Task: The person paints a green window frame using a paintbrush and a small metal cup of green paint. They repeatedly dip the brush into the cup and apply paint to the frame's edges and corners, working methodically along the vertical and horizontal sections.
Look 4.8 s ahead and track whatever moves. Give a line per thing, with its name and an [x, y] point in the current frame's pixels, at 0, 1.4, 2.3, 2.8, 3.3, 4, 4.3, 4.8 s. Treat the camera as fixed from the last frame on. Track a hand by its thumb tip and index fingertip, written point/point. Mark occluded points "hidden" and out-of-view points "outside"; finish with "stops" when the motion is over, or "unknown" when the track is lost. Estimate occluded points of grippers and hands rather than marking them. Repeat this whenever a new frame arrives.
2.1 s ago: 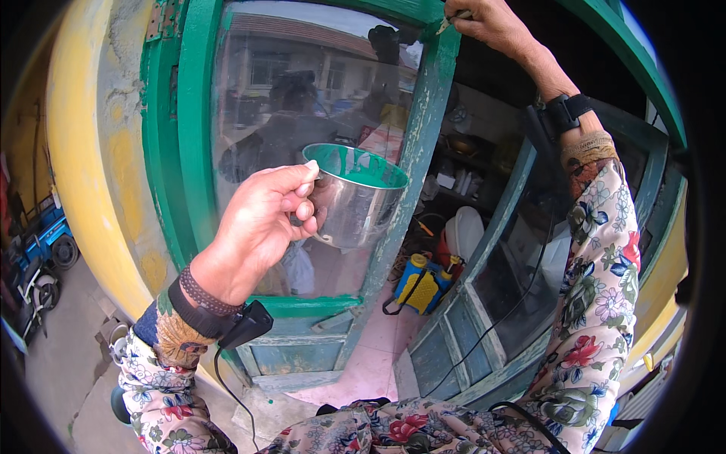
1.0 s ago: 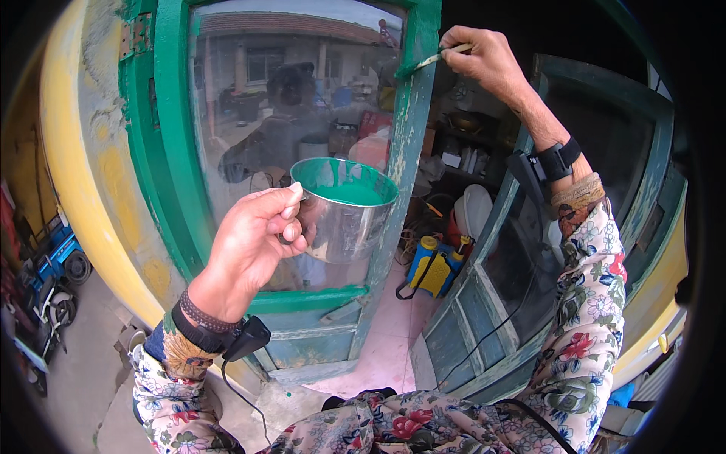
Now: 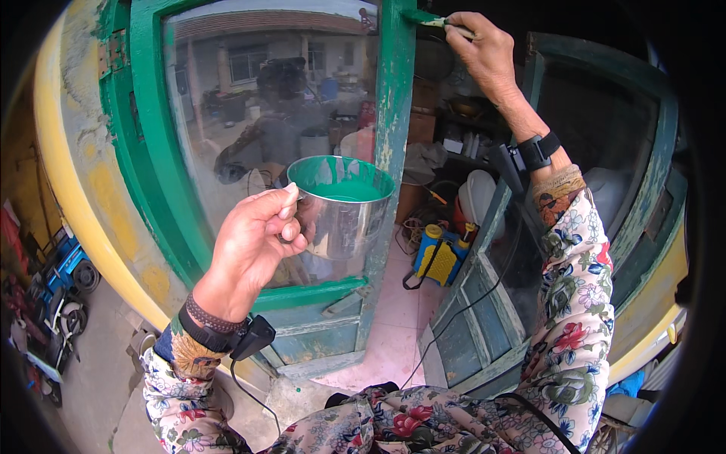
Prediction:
metal cup of green paint: [339, 205] [365, 211] [339, 238] [325, 248] [327, 247] [320, 248] [324, 243] [320, 249]
small paintbrush: [438, 22] [446, 34] [407, 127] [384, 141] [392, 79] [398, 93] [397, 126] [403, 15]
left hand: [289, 185]/[279, 214] [313, 193]/[302, 224] [295, 228]/[295, 252] [293, 246]/[286, 270] [293, 244]/[287, 268] [286, 246]/[280, 272] [286, 245]/[281, 270] [280, 252]/[277, 276]
right hand: [451, 31]/[453, 22] [459, 36]/[458, 29] [424, 133]/[422, 128] [405, 149]/[401, 146] [411, 91]/[408, 87] [421, 115]/[412, 107] [419, 128]/[416, 122] [416, 19]/[414, 12]

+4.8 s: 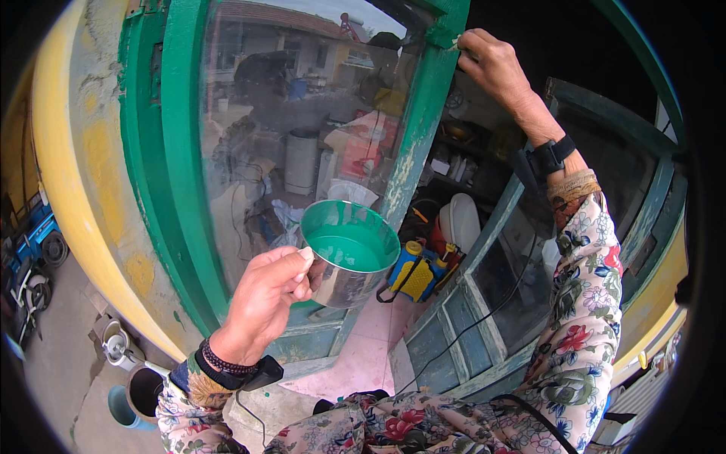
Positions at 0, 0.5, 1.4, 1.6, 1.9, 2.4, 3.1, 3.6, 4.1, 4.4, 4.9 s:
metal cup of green paint: [348, 251] [350, 249] [371, 270] [376, 271] [364, 272] [358, 280] [351, 289] [356, 298] [343, 296] [352, 296] [340, 297]
small paintbrush: [453, 42] [454, 98] [454, 146] [453, 132] [456, 131] [460, 109] [442, 124] [435, 135] [429, 145] [430, 123] [430, 83]
left hand: [304, 249]/[299, 275] [298, 248]/[295, 275] [324, 274]/[318, 303] [323, 277]/[321, 304] [312, 280]/[310, 308] [308, 292]/[304, 322] [303, 298]/[302, 323] [303, 312]/[302, 337] [295, 306]/[295, 328] [303, 307]/[299, 332] [296, 307]/[293, 331]
right hand: [462, 49]/[463, 43] [463, 129]/[460, 112] [464, 174]/[465, 161] [460, 152]/[460, 140] [465, 159]/[466, 148] [469, 135]/[470, 125] [463, 124]/[463, 128] [493, 24]/[489, 23] [445, 149]/[442, 146] [485, 38]/[482, 33] [442, 107]/[443, 101]

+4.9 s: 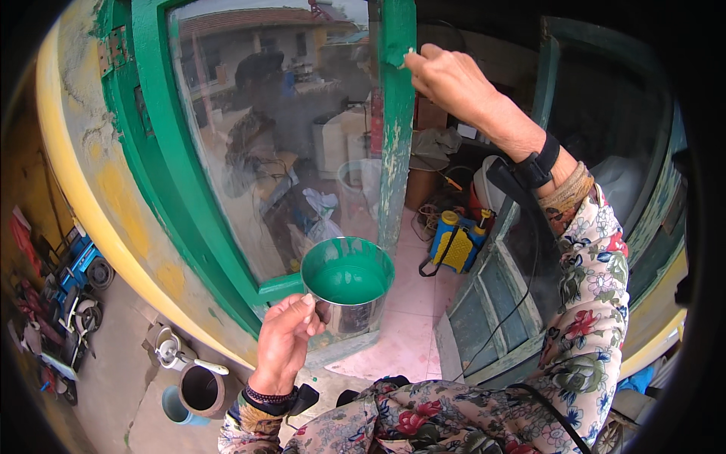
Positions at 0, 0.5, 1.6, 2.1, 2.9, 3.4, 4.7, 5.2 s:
metal cup of green paint: [347, 283] [352, 282] [347, 289] [347, 279] [393, 241] [393, 228] [374, 273] [366, 274]
small paintbrush: [406, 58] [417, 187] [445, 134] [425, 210] [435, 222] [429, 137] [430, 111] [413, 193]
left hand: [306, 295]/[305, 317] [311, 295]/[310, 318] [317, 312]/[319, 331] [323, 305]/[326, 327] [369, 258]/[368, 278] [369, 239]/[367, 257] [348, 289]/[347, 306] [341, 293]/[341, 311]
right hand: [425, 79]/[424, 73] [433, 188]/[432, 184] [461, 150]/[460, 142] [449, 224]/[444, 219] [448, 230]/[447, 222] [439, 156]/[441, 147] [447, 115]/[446, 111] [424, 207]/[421, 199]

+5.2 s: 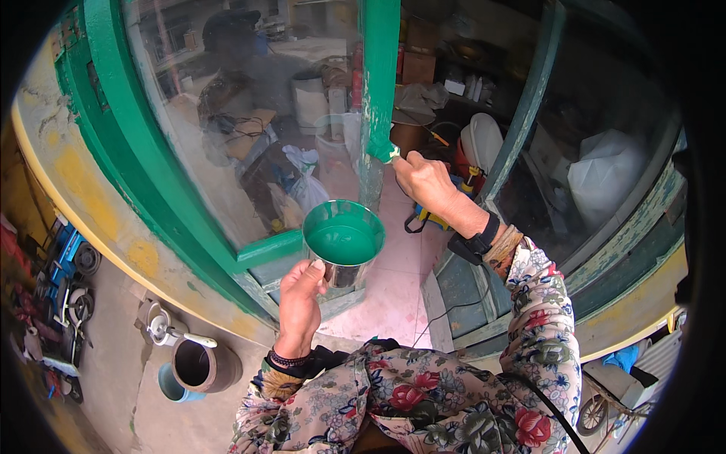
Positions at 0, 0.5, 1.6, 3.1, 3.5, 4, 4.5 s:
metal cup of green paint: [343, 242] [343, 244] [334, 246] [314, 253] stops
small paintbrush: [392, 154] [413, 94] [411, 111] [375, 60] [376, 57] [388, 140] [393, 138]
left hand: [317, 262]/[319, 281] [315, 266]/[318, 284] [309, 271]/[311, 287] [297, 278]/[301, 293] [294, 279]/[299, 293] [291, 280]/[297, 296] [290, 282]/[295, 299]
right hand: [404, 169]/[401, 161] [424, 110]/[425, 103] [420, 127]/[422, 123] [388, 84]/[387, 82] [392, 56]/[391, 54] [405, 158]/[399, 152] [411, 154]/[402, 145]

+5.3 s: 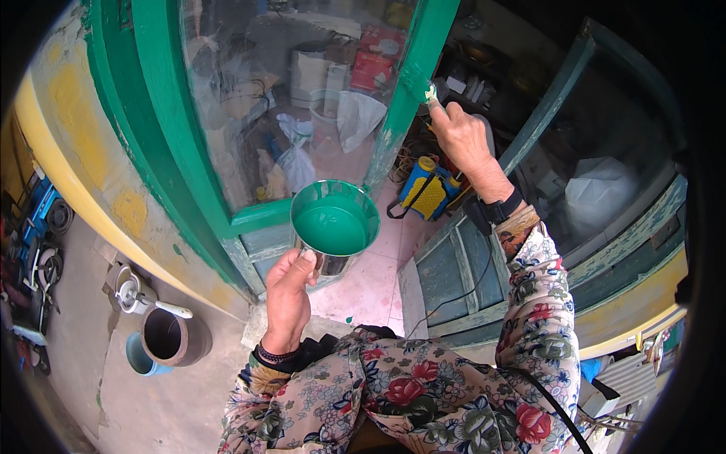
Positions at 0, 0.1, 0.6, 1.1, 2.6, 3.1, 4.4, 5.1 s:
metal cup of green paint: [335, 226] [335, 228] [337, 230] [333, 236] [344, 235] [351, 228] [354, 230] [350, 234]
small paintbrush: [429, 94] [410, 139] [410, 137] [396, 164] [415, 142] [431, 96] [400, 175] [401, 165]
left hand: [307, 252]/[309, 272] [307, 253]/[310, 273] [311, 257]/[312, 276] [309, 263]/[310, 281] [312, 260]/[313, 281] [319, 252]/[320, 273] [325, 254]/[324, 278] [321, 258]/[324, 279]
right hand: [442, 127]/[437, 117] [428, 154]/[422, 146] [425, 150]/[422, 143] [408, 177]/[405, 169] [418, 161]/[423, 160] [431, 124]/[434, 115] [401, 192]/[405, 186] [403, 181]/[407, 172]

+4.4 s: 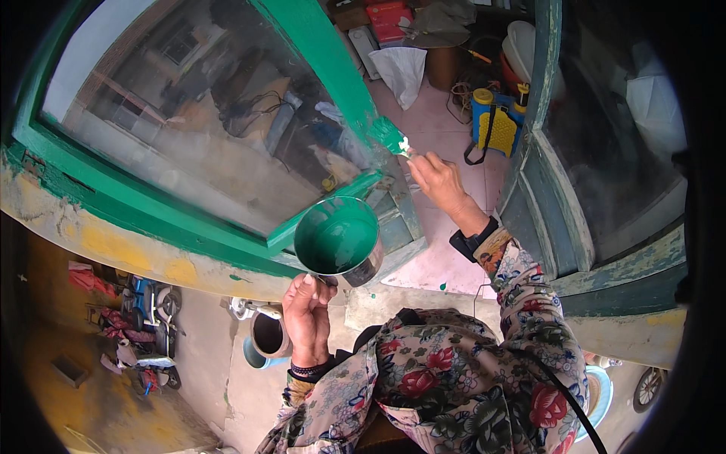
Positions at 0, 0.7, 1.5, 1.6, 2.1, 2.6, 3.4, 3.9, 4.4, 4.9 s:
metal cup of green paint: [339, 241] [335, 246] [331, 249] [331, 249] [330, 251] [325, 254] [323, 253] [324, 251] [320, 255] [342, 242]
small paintbrush: [403, 146] [398, 136] [392, 152] [378, 116] [367, 120] [371, 139] [333, 79] [324, 68] [365, 98] [385, 187]
left hand: [307, 275]/[313, 296] [307, 277]/[316, 295] [310, 279]/[318, 293] [310, 278]/[319, 292] [312, 280]/[320, 293] [308, 283]/[318, 295] [312, 282]/[320, 295] [313, 283]/[322, 293] [305, 286]/[316, 297] [327, 274]/[333, 286]
right hand: [412, 166]/[413, 157] [408, 153]/[408, 141] [407, 166]/[398, 153] [404, 151]/[394, 137] [396, 151]/[384, 139] [391, 161]/[383, 154] [361, 110]/[354, 108] [352, 89]/[348, 90] [388, 112]/[383, 109] [408, 198]/[405, 187]

